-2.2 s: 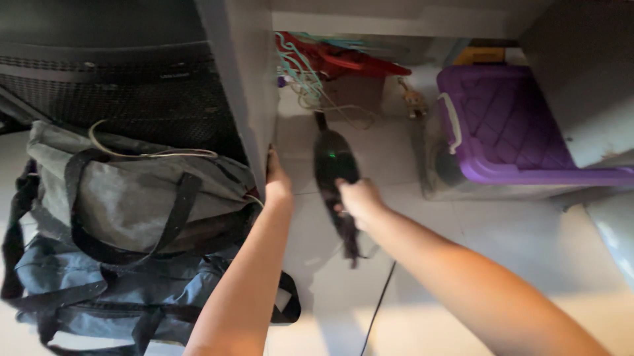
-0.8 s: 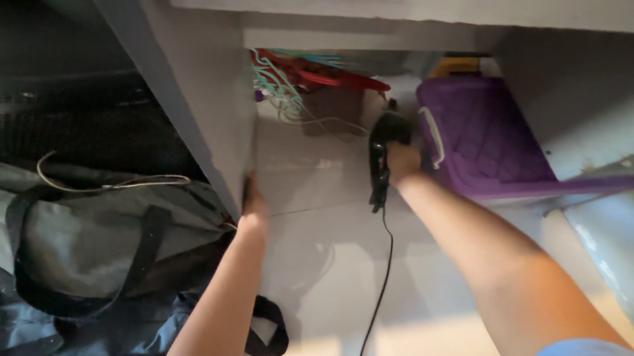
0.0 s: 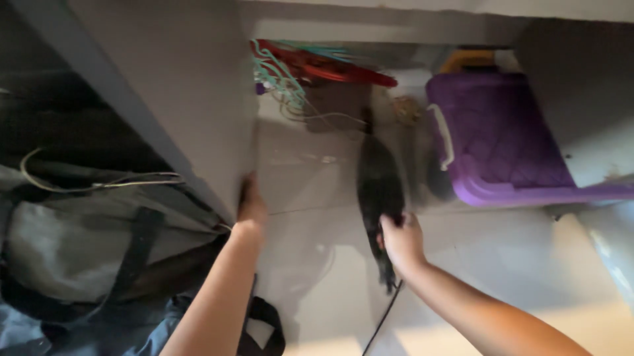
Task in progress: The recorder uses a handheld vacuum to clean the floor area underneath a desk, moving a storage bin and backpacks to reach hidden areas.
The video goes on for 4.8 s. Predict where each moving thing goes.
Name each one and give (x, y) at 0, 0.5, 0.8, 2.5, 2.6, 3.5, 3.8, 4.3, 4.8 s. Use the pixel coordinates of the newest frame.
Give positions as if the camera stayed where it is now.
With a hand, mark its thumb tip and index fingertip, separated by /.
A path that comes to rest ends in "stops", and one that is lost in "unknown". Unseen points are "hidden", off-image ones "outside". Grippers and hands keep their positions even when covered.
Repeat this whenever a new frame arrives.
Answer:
dark gray corded handheld vacuum: (380, 193) (400, 203) (389, 241) (385, 194) (392, 202) (309, 209) (354, 235) (401, 272) (406, 276)
left hand: (237, 180)/(249, 177) (251, 185)/(268, 184) (254, 185)/(270, 185) (298, 216)/(301, 206) (308, 182)/(307, 189) (287, 174)/(278, 174) (295, 188)/(298, 181) (293, 197)/(293, 202) (351, 259)/(345, 255)
right hand: (385, 217)/(388, 221) (408, 225)/(408, 235) (388, 271)/(390, 275) (391, 215)/(393, 214) (398, 230)/(399, 232) (326, 214)/(335, 236) (387, 239)/(397, 260) (449, 283)/(453, 302) (447, 285)/(457, 293)

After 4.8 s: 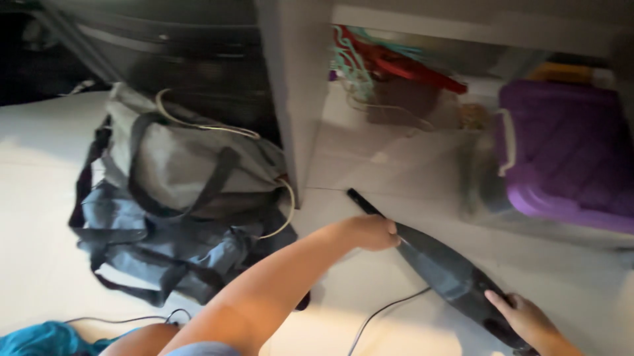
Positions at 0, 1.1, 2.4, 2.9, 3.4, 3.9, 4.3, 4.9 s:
gray bag with black straps: (188, 163) (191, 212) (186, 258) (326, 296) (400, 139) (401, 154) (407, 141) (373, 174)
dark blue bag with black straps: (173, 242) (173, 242) (173, 242) (173, 242) (173, 242) (173, 242) (173, 242) (197, 287)
left hand: (391, 240)/(386, 236) (196, 230)/(174, 219) (107, 225)/(100, 208) (319, 282)/(297, 257) (338, 78)/(342, 62) (264, 260)/(272, 238) (215, 305)/(223, 256) (128, 259)/(100, 266)
right hand: (490, 292)/(500, 305) (299, 266)/(300, 231) (287, 284)/(278, 268) (384, 273)/(378, 271) (467, 85)/(460, 83) (356, 228)/(362, 196) (328, 208)/(335, 188) (241, 321)/(268, 297)

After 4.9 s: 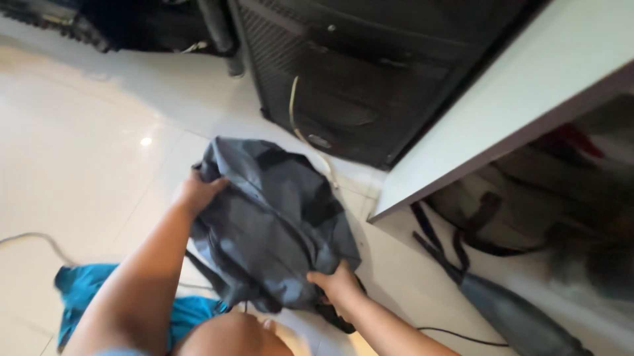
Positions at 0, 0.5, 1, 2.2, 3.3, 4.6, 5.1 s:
dark gray corded handheld vacuum: (517, 321) (517, 321) (517, 321) (520, 330) (505, 325) (559, 331) outside
dark blue bag with black straps: (272, 227) (464, 311) (614, 204) (627, 191) (560, 207) stops
left hand: (229, 178)/(198, 172) (397, 272)/(364, 265) (595, 110)/(561, 97) (500, 219)/(522, 188) (416, 285)/(412, 279) outside outside
right hand: (311, 274)/(332, 263) (488, 340)/(485, 315) outside outside (515, 346)/outside (571, 345)/outside outside

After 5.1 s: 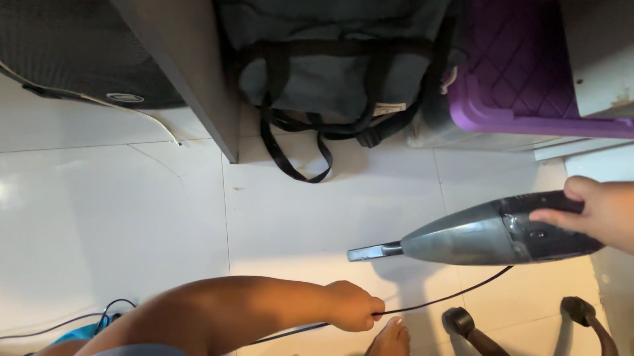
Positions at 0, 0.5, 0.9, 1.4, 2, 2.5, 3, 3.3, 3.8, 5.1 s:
dark gray corded handheld vacuum: (487, 233) (528, 217) (475, 249) (503, 241) (436, 220) (385, 189) (423, 193) (388, 209) (272, 200) (342, 220)
left hand: (366, 323)/(371, 321) (376, 303)/(376, 301) (363, 298)/(365, 295) (361, 294)/(361, 289) (318, 272)/(320, 271) (252, 277)/(264, 259) (251, 295)/(269, 268) (240, 291)/(247, 274) (232, 293)/(227, 282) (217, 283)/(202, 285)
right hand: (525, 218)/(560, 213) (583, 209)/(602, 206) (523, 231)/(549, 230) (570, 225)/(573, 223) (518, 207)/(536, 218) (449, 173)/(462, 183) (491, 177)/(503, 191) (443, 212)/(460, 203) (320, 240)/(333, 206) (392, 233)/(400, 212)

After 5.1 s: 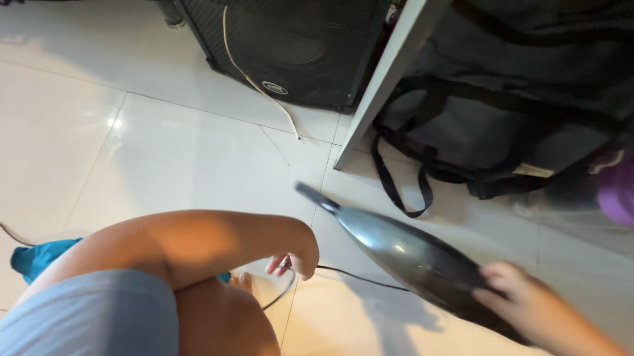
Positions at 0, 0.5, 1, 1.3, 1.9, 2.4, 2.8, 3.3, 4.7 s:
dark gray corded handheld vacuum: (421, 263) (326, 192) (407, 253) (407, 265) (429, 250) (429, 250) (425, 245) (420, 242) outside
left hand: (303, 277)/(286, 274) (322, 297)/(305, 294) (342, 263)/(335, 257) (352, 266)/(371, 228) (356, 261)/(372, 225) (425, 287)/(443, 243) (422, 278)/(440, 240) (414, 275)/(436, 240) outside
right hand: (475, 293)/(486, 276) (354, 206)/(368, 204) (447, 280)/(457, 281) (443, 296)/(459, 304) (463, 299)/(472, 279) (460, 301)/(466, 271) (458, 299)/(465, 276) (455, 296)/(467, 276) outside

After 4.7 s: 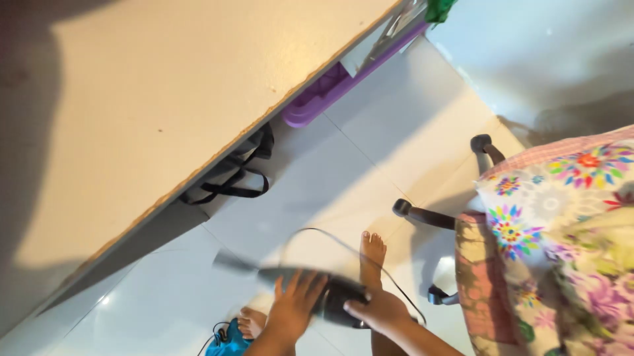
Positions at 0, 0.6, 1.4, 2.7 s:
dark gray corded handheld vacuum: (317, 292) (337, 244) (371, 236) (358, 266)
left hand: (308, 312)/(320, 273) (315, 268)/(305, 247) (312, 262)/(303, 247) (319, 270)/(310, 256)
right hand: (346, 310)/(363, 310) (342, 283)/(351, 278) (361, 257)/(367, 269) (355, 283)/(353, 286)

